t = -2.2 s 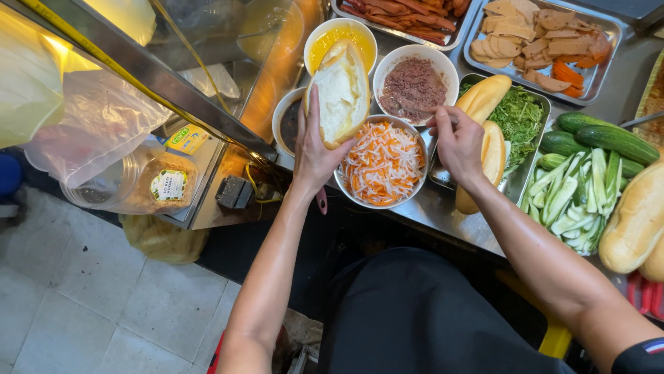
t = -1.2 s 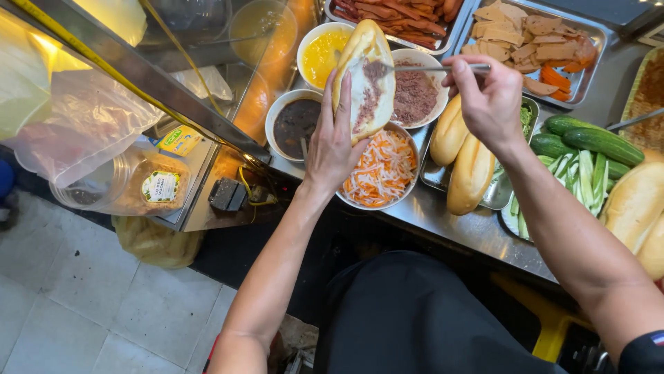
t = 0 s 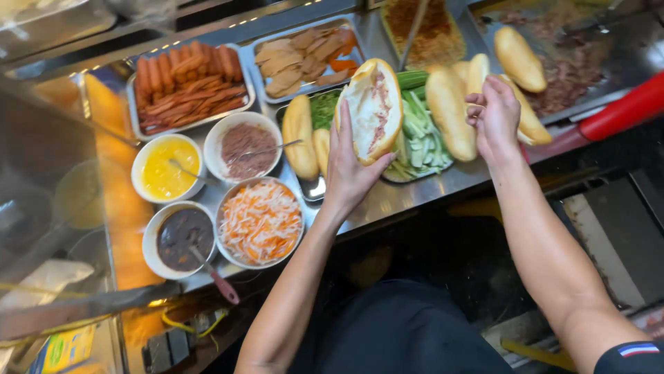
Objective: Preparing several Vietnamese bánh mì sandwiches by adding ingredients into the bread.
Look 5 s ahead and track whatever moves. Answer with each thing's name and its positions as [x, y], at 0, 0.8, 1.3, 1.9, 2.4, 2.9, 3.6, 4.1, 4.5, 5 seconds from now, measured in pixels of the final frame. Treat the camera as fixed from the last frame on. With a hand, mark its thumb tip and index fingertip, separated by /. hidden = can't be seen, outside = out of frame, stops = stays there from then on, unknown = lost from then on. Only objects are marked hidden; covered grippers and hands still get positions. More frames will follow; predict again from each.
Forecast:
split baguette with filling: [371, 111] [499, 89] [444, 121] [417, 137] [473, 120] [511, 83] outside outside outside outside
red squeeze bottle: [622, 112] [624, 92] [556, 106] [526, 120] [586, 104] [620, 104] stops
golden baguette roll: [520, 59] [520, 59] [520, 59] [520, 59] [520, 59] [520, 59] [520, 59] [520, 59] [524, 44] [486, 70]
left hand: [390, 155]/[334, 99] [474, 136]/[439, 91] [451, 163]/[406, 121] [435, 175]/[386, 135] [472, 164]/[426, 117] [499, 141]/[430, 73] outside outside [230, 15]/outside [437, 98]/[417, 51]
right hand: [489, 83]/[484, 77] [653, 89]/[612, 92] [508, 129]/[524, 110] [496, 129]/[519, 111] [617, 94]/[583, 89] [605, 105]/[592, 98] [536, 103]/[518, 102] [528, 77]/[535, 71] [514, 67]/[527, 61] [509, 79]/[478, 92]

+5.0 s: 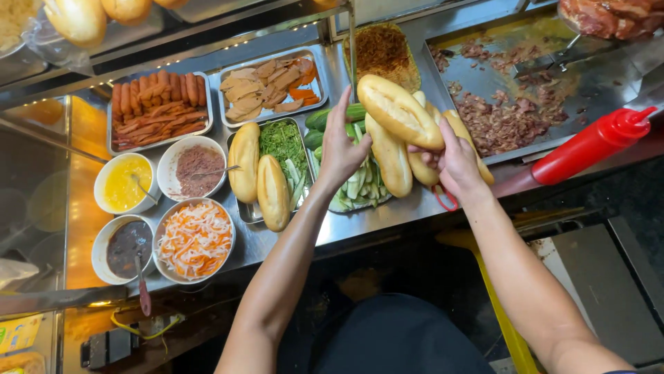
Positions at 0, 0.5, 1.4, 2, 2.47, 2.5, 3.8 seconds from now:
red-handled scissors: [443, 193] [443, 193] [435, 197] [407, 205] [363, 209] [362, 209] [341, 187]
golden baguette roll: [400, 112] [360, 154] [325, 147] [320, 134] [301, 127] [301, 128] [313, 145]
left hand: [368, 134]/[346, 90] [361, 189]/[350, 162] [314, 138]/[335, 136] [301, 123]/[329, 120] [280, 121]/[305, 117] [279, 122]/[304, 117] [300, 146]/[312, 138]
right hand: [444, 121]/[418, 130] [409, 128]/[391, 138] [435, 209]/[441, 185] [417, 225]/[406, 215] [379, 220]/[361, 225] [379, 219]/[361, 225] [346, 198]/[338, 203]

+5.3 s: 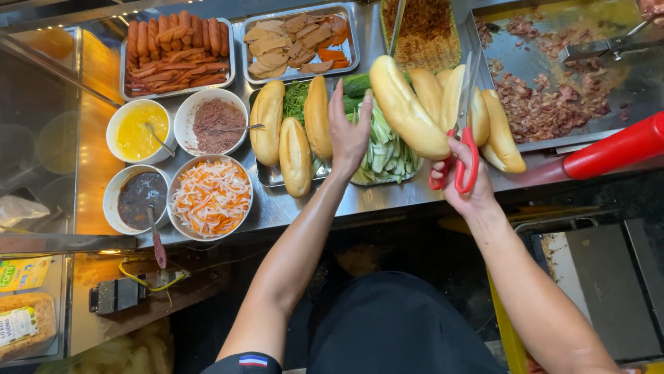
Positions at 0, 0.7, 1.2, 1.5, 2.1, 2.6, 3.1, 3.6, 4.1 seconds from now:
red-handled scissors: [460, 133] [436, 136] [458, 108] [493, 105] [406, 170] [394, 166] [390, 150] [394, 138] [448, 136]
golden baguette roll: [409, 108] [361, 97] [395, 148] [410, 119] [332, 85] [350, 96] [353, 105] [359, 117] [305, 106]
left hand: [370, 97]/[338, 80] [347, 85]/[369, 92] [389, 121]/[381, 152] [332, 88]/[349, 88] [302, 68]/[322, 56] [326, 76]/[338, 69] [343, 85]/[352, 80] [355, 104]/[345, 86] [296, 85]/[288, 95]
right hand: [451, 141]/[449, 137] [435, 142]/[420, 132] [441, 118]/[443, 105] [457, 114]/[471, 101] [404, 186]/[392, 167] [395, 178]/[377, 178] [395, 161]/[376, 170] [403, 142]/[381, 159] [429, 150]/[442, 143]

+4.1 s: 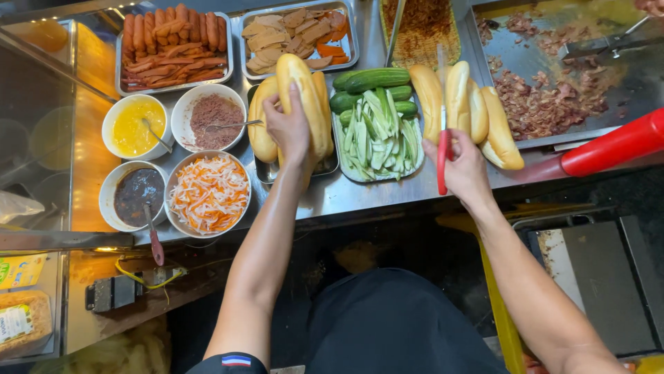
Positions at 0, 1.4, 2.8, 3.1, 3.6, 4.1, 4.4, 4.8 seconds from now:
red-handled scissors: [444, 135] [397, 184] [395, 133] [401, 148] [470, 117] [484, 112] [499, 104] [459, 104]
golden baguette roll: [458, 100] [324, 69] [367, 113] [324, 98] [328, 98] [333, 99] [329, 84] [329, 84]
golden baguette roll: [477, 112] [477, 112] [477, 112] [477, 112] [477, 112] [472, 92] [452, 76] [395, 82]
left hand: [293, 84]/[284, 94] [293, 58]/[311, 45] [361, 110]/[350, 87] [316, 89]/[298, 75] [328, 77]/[311, 77] [350, 81]/[335, 70] [364, 58]/[408, 96] [361, 73]/[394, 79]
right hand: [425, 149]/[438, 142] [402, 194]/[382, 197] [404, 141]/[383, 157] [399, 159]/[388, 170] [445, 131]/[479, 120] [457, 124]/[481, 119] [469, 122]/[496, 94] [440, 125]/[454, 96]

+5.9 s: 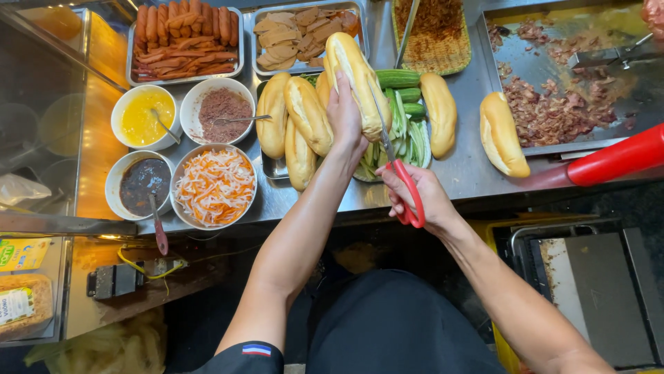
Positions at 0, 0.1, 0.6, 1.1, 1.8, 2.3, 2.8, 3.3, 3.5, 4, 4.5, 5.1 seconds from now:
red-handled scissors: [393, 160] [394, 160] [398, 143] [411, 130] [462, 126] [488, 115] [475, 116] [418, 170] [414, 183] [402, 159] [408, 142] [421, 127]
golden baguette roll: [357, 85] [355, 86] [371, 97] [387, 110] [331, 88] [335, 93] stops
golden baguette roll: [439, 114] [439, 114] [439, 114] [439, 114] [439, 114] [478, 95] [429, 170] [366, 70] [359, 60] [376, 80] [390, 86] [408, 97]
left hand: [337, 72]/[354, 70] [336, 75]/[354, 74] [358, 88]/[364, 85] [376, 104]/[372, 95] [352, 88]/[313, 55] [380, 77]/[376, 66] [397, 129]/[413, 146] [329, 52]/[367, 54] [323, 42]/[344, 35] [343, 62]/[355, 57] [366, 72]/[358, 64] [389, 91]/[379, 72]
right hand: [385, 173]/[380, 180] [396, 170]/[379, 176] [399, 153]/[383, 164] [413, 140]/[395, 157] [439, 136]/[467, 134] [461, 123]/[484, 115] [453, 150]/[458, 108] [426, 187]/[401, 183] [422, 197]/[398, 199] [396, 173]/[384, 173] [408, 152]/[390, 162] [426, 136]/[406, 151]

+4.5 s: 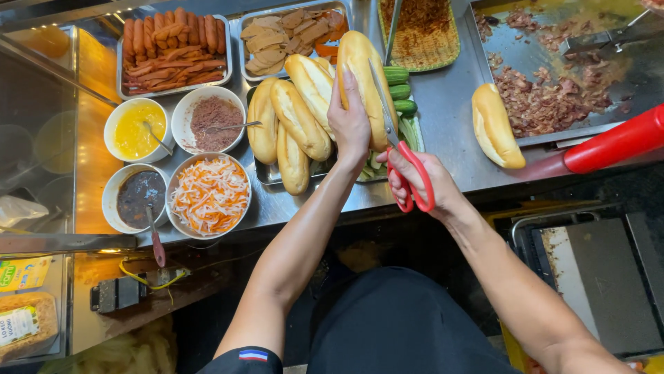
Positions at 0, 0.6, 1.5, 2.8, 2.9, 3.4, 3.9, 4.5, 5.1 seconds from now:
red-handled scissors: [394, 142] [406, 127] [505, 140] [455, 150] [439, 168] [418, 155] [421, 145] [433, 142] [478, 150]
golden baguette roll: [366, 90] [382, 101] [428, 121] [444, 125] stops
golden baguette roll: [497, 127] [497, 127] [497, 127] [392, 66] [381, 66] [389, 88] [391, 87] [405, 102] [395, 90]
left hand: [348, 75]/[341, 66] [372, 93]/[362, 74] [418, 91]/[408, 82] [373, 49]/[410, 61] [358, 47]/[386, 46] [370, 64]/[382, 70] [368, 77]/[365, 67] [387, 98]/[375, 84] [365, 77]/[363, 78]
right hand: [395, 152]/[378, 163] [411, 135]/[393, 151] [489, 153]/[520, 142] [461, 160]/[443, 155] [446, 183]/[423, 179] [424, 164]/[401, 171] [432, 153]/[403, 166] [445, 148]/[413, 164] [462, 158]/[478, 154]

